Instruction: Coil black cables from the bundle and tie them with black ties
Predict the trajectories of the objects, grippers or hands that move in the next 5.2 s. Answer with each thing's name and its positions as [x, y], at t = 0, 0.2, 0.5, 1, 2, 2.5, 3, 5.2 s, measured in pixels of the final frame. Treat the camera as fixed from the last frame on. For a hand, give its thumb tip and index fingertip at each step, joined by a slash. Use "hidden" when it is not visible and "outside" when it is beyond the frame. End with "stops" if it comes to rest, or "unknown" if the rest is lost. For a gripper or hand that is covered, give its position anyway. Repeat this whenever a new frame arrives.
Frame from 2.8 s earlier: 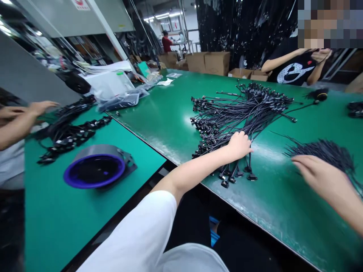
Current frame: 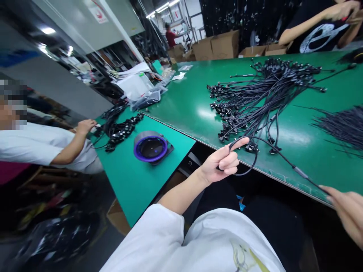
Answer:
black cable: [260, 144] [262, 180] [273, 176] [270, 181] [277, 204] [282, 187] [298, 190] hidden
left hand: [233, 146]/[248, 144] [265, 175]/[272, 180] [273, 185]/[269, 197] [267, 184]/[264, 196] [286, 195]/[294, 213] [282, 186]/[275, 197] [297, 191]/[290, 203] unknown

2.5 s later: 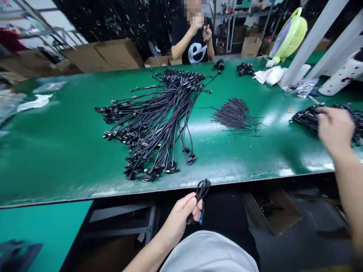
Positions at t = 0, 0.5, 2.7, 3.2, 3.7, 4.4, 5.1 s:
black cable: [200, 194] [212, 188] hidden hidden [165, 169] [192, 172] [196, 174]
black twist tie: hidden [257, 121] hidden hidden [165, 178] [192, 175] hidden
left hand: [198, 196]/[200, 208] [210, 191]/[212, 203] unknown
right hand: [317, 116]/[315, 112] [262, 116]/[259, 111] unknown

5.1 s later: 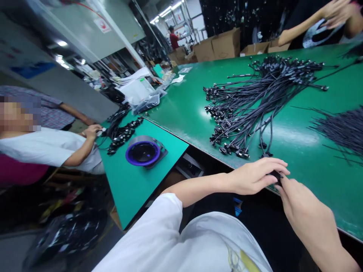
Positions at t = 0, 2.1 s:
left hand: [279, 179]/[289, 175] [238, 123]/[224, 134]
right hand: [280, 186]/[281, 177] [299, 129]/[301, 108]

